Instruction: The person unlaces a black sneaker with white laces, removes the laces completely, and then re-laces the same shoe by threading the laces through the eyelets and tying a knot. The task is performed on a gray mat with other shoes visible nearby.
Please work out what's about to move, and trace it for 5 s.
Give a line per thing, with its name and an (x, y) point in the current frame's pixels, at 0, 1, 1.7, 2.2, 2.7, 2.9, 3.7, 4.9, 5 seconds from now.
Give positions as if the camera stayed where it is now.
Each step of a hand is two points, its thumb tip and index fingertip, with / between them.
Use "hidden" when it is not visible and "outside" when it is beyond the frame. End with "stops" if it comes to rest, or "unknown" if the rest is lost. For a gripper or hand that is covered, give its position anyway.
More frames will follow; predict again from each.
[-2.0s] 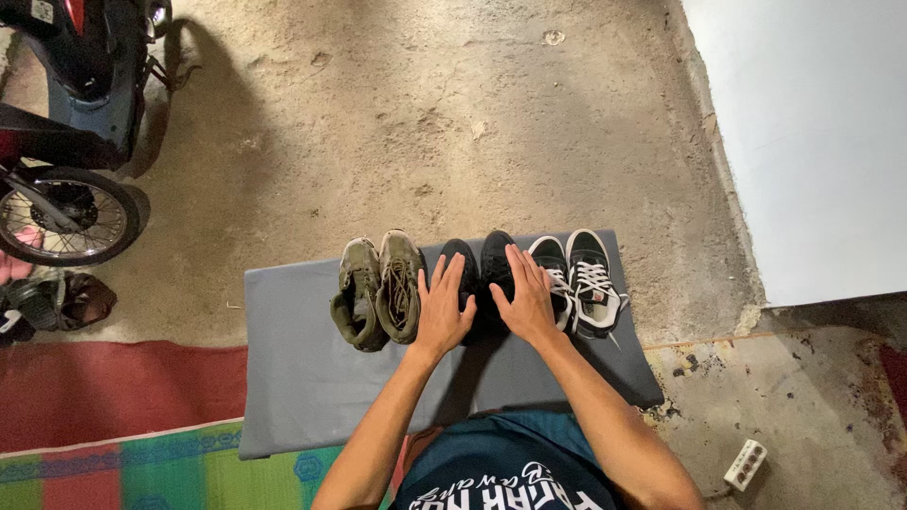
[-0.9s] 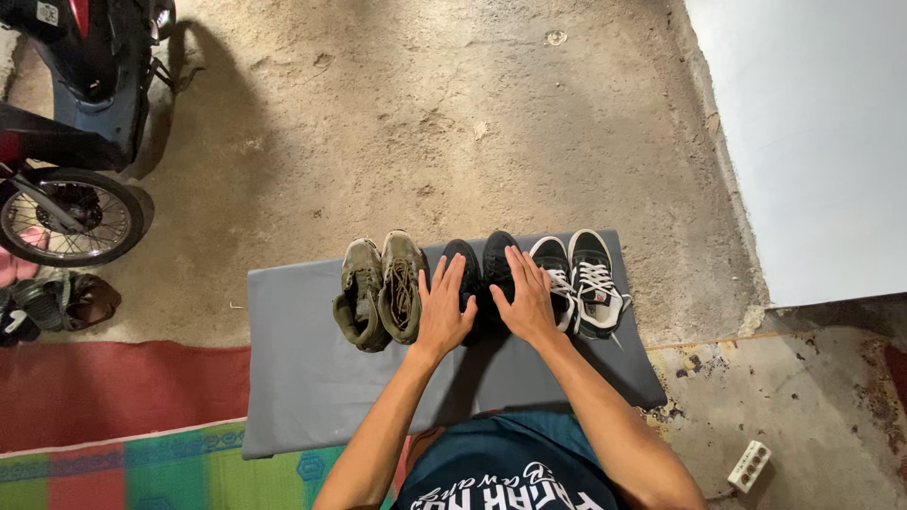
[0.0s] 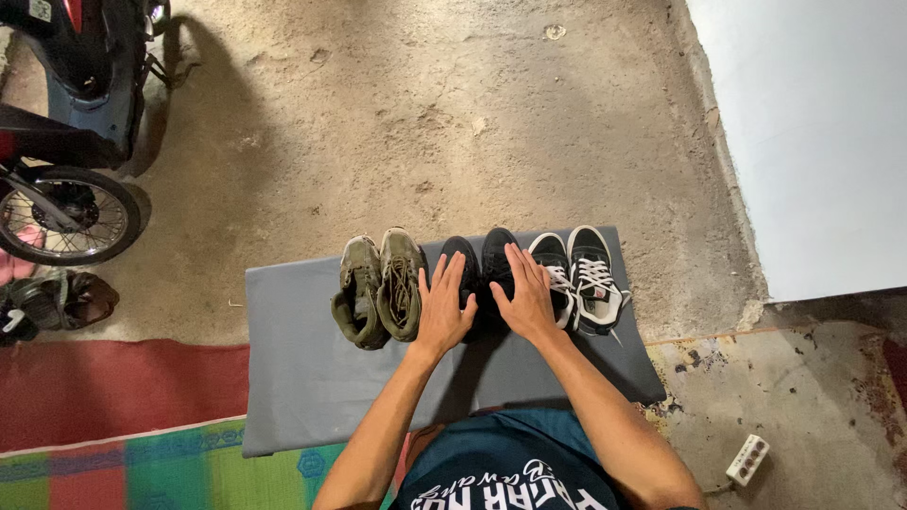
black sneaker with white laces: (592, 279) (592, 279) (592, 279) (592, 279) (592, 279) (579, 256) (577, 264) (588, 270) (583, 269)
white shoelace: (594, 275) (594, 275) (594, 275) (594, 275) (594, 275) (580, 258) (577, 265) stops
left hand: (472, 298)/(460, 256) (473, 298)/(462, 256) (475, 304)/(466, 265) (500, 313)/(495, 279) (505, 313)/(503, 281) (504, 313)/(501, 281) (497, 316)/(496, 283) (513, 316)/(512, 298) (514, 318)/(513, 299)
right hand: (493, 286)/(509, 245) (495, 288)/(510, 249) (510, 282)/(526, 248) (551, 287)/(565, 270) (580, 283)/(594, 268) (587, 283)/(607, 271) (603, 277)/(608, 280) (610, 285)/(616, 286) (606, 283)/(612, 286)

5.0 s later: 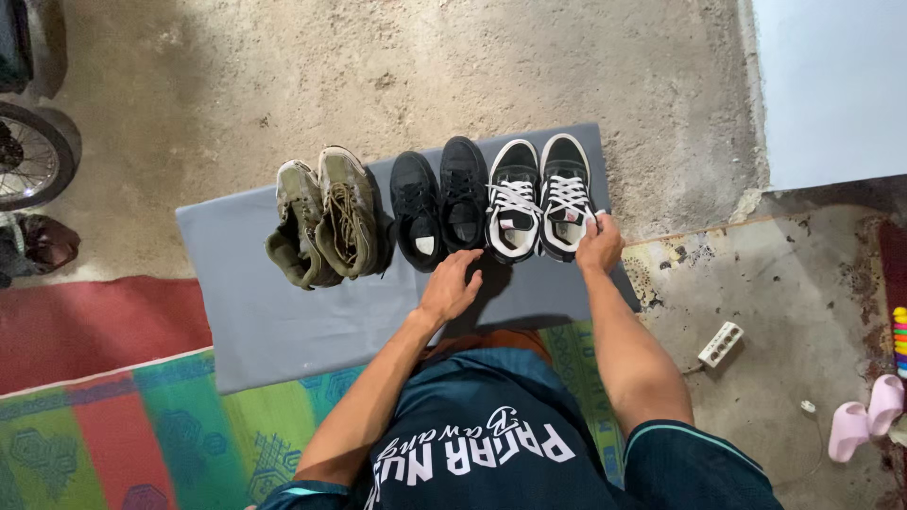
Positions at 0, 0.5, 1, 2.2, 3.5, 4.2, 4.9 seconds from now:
black sneaker with white laces: (567, 195) (566, 193) (568, 170) (483, 166) (512, 173) (581, 194) (558, 198)
black sneaker with white laces: (514, 200) (513, 202) (499, 188) (397, 216) (435, 213) (528, 206) (507, 212)
white shoelace: (567, 194) (568, 199) (573, 181) (505, 184) (529, 187) (587, 201) (560, 204)
left hand: (478, 274)/(478, 252) (479, 278)/(478, 254) (489, 263)/(452, 219) (408, 298)/(365, 246) (447, 283)/(437, 266) (514, 272)/(498, 232) (507, 294)/(504, 257)
right hand: (588, 220)/(594, 223) (523, 239)/(550, 233) (532, 236)/(545, 230) (460, 265)/(466, 255) (488, 265)/(499, 245) (552, 240)/(569, 226) (574, 228)/(581, 232)

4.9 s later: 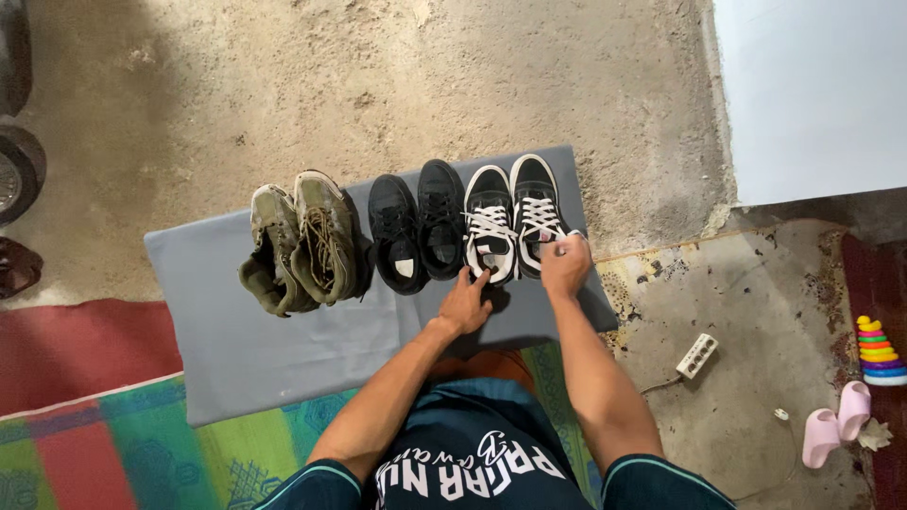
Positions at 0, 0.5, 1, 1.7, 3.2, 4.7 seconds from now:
black sneaker with white laces: (539, 211) (561, 213) (504, 200) (394, 209) (417, 220) (414, 217)
black sneaker with white laces: (489, 224) (498, 224) (500, 213) (502, 196) stops
white shoelace: (540, 217) (560, 216) (503, 206) (401, 213) (417, 220) (418, 218)
left hand: (490, 305)/(486, 269) (490, 300)/(487, 273) (498, 269)/(499, 229) (415, 267)/(408, 257) (393, 282)/(390, 282) (430, 295)/(414, 259)
right hand: (554, 240)/(561, 244) (583, 242)/(590, 238) (538, 246)/(552, 249) (450, 250)/(456, 243) (466, 248)/(476, 244) (466, 249)/(476, 237)

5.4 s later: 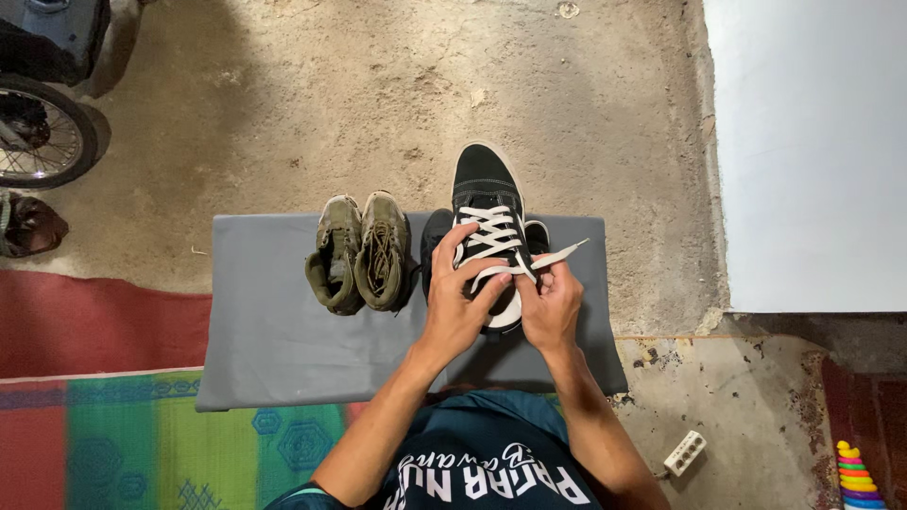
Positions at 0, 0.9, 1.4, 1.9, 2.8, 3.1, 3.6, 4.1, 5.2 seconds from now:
black sneaker with white laces: (489, 231) (489, 229) (489, 228) (494, 232) (511, 233) (511, 240) (504, 230) (509, 242) (497, 244)
white shoelace: (492, 234) (489, 232) (490, 231) (496, 229) (511, 230) (511, 240) (504, 232) (508, 237) (496, 237)
left hand: (505, 280)/(503, 262) (482, 266)/(485, 264) (495, 274)/(495, 267) (489, 268)/(485, 258) (485, 272)/(471, 250) (476, 278)/(471, 254) (462, 276)/(457, 251) (473, 279)/(464, 252) (456, 275)/(447, 256)
right hand: (521, 269)/(528, 262) (522, 267)/(531, 260) (521, 268)/(530, 261) (526, 262)/(531, 264) (539, 268)/(541, 268) (540, 271)/(544, 272) (500, 271)/(490, 254) (514, 266)/(514, 272) (470, 275)/(478, 269)

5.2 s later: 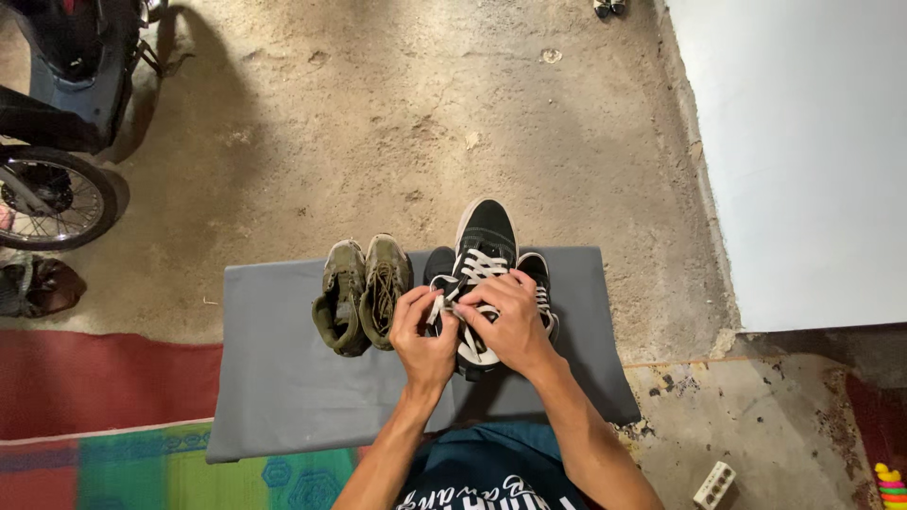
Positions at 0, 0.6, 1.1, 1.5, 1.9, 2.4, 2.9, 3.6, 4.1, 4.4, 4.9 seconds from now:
left hand: (447, 308)/(437, 290) (426, 310)/(422, 291) (433, 303)/(425, 285) (441, 312)/(430, 286) (486, 292)/(482, 273) (470, 307)/(467, 301) (489, 303)/(487, 299) (489, 309)/(489, 299) (503, 307)/(493, 287) stops
right hand: (457, 308)/(465, 301) (526, 279)/(525, 284) (500, 299)/(538, 275) (516, 284)/(519, 278) (511, 293)/(513, 283) (519, 288)/(524, 278) (510, 295)/(515, 282) stops

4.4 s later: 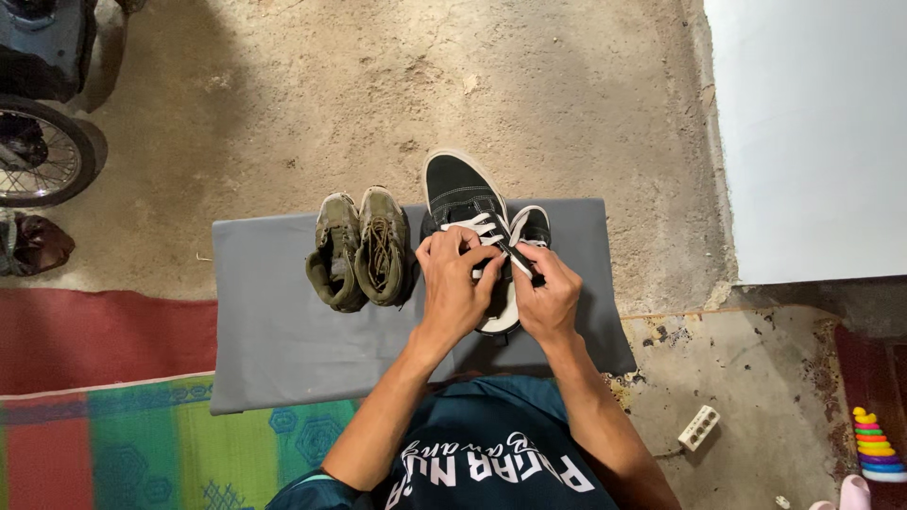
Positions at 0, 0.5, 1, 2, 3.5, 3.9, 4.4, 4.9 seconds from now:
black sneaker with white laces: (471, 237) (469, 238) (478, 235) (491, 236) (496, 237) stops
left hand: (501, 263)/(496, 254) (503, 268)/(497, 252) (471, 277)/(465, 276) (422, 248)/(401, 248) (445, 252)/(445, 255) (458, 260)/(456, 261) stops
right hand: (516, 257)/(520, 245) (514, 259)/(520, 245) (525, 251)/(528, 238) (536, 251)/(540, 239) (536, 232)/(538, 231) (474, 256)/(477, 246) (534, 228)/(540, 227) (474, 258)/(477, 245)

